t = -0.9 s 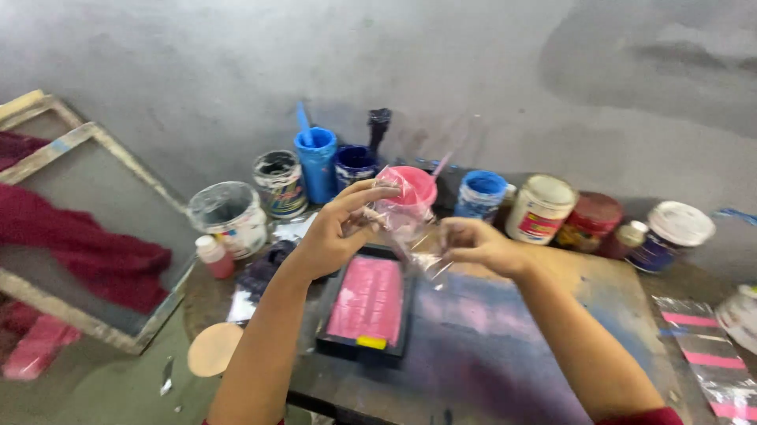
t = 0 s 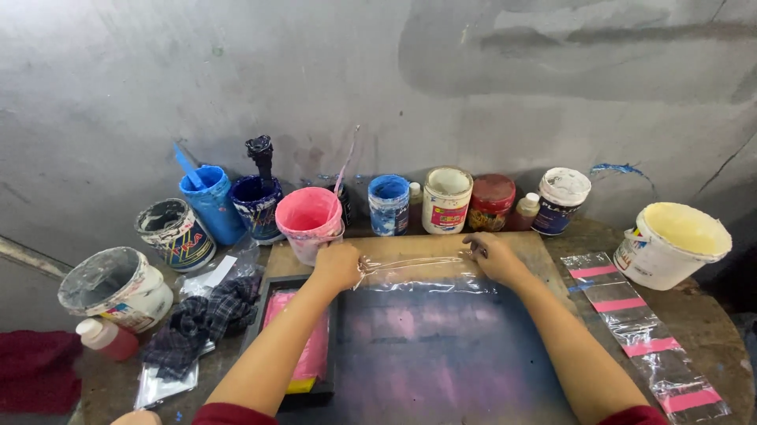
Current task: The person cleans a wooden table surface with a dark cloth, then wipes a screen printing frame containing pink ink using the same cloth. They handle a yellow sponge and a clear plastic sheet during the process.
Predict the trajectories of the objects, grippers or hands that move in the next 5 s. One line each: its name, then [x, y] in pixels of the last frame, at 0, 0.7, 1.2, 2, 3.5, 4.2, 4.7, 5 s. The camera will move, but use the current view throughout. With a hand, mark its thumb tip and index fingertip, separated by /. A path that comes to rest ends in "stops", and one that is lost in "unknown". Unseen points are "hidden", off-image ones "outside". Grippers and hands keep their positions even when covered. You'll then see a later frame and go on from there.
clear plastic sheet: [420, 272] [437, 295] [433, 294] [426, 297] [430, 288] [430, 287] [412, 285] [412, 285]
left hand: [358, 269]/[356, 266] [380, 296]/[385, 285] [379, 303]/[389, 289] [376, 309]/[388, 288] [367, 305]/[363, 278] [364, 307]/[363, 275] [295, 312]/[294, 285] [259, 342]/[251, 320]
right hand: [473, 256]/[464, 243] [475, 268]/[465, 265] [456, 256]/[464, 236] [422, 274]/[420, 255] [486, 299]/[476, 264] [487, 300]/[478, 263] [459, 281]/[452, 264] [373, 342]/[359, 316]

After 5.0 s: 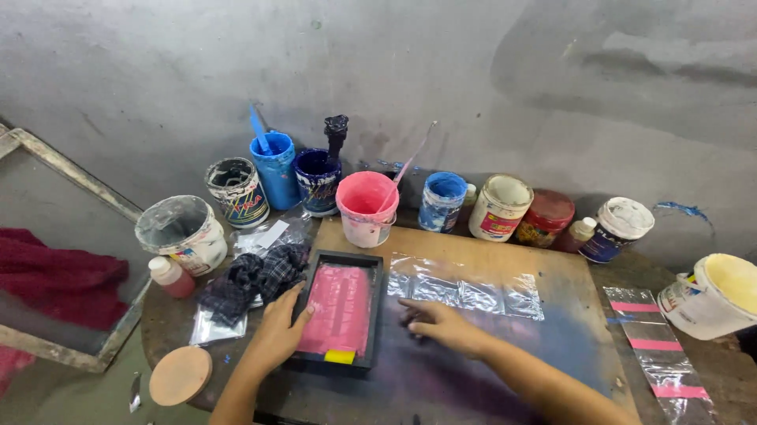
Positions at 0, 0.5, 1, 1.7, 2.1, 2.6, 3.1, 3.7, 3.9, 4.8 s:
black screen printing frame with pink ink: [338, 311] [365, 312] [486, 285] [515, 304] [516, 303] [525, 306] [532, 309] [524, 305] stops
yellow sponge squeegee: [339, 355] [384, 366] [512, 332] [543, 350] [541, 347] [549, 348] [561, 355] [551, 348] stops
left hand: [309, 307]/[302, 284] [321, 315]/[324, 292] [450, 288]/[451, 263] [468, 293]/[482, 274] [474, 292]/[483, 272] [485, 292]/[488, 272] [488, 291]/[499, 275] [478, 288]/[491, 272] stops
right hand: [411, 328]/[399, 301] [416, 326]/[408, 301] [535, 281]/[530, 276] [566, 279]/[560, 279] [564, 278]/[559, 278] [570, 279]/[565, 280] [584, 279]/[577, 282] [570, 279]/[564, 277] [567, 281]/[561, 275] [562, 284]/[559, 278]

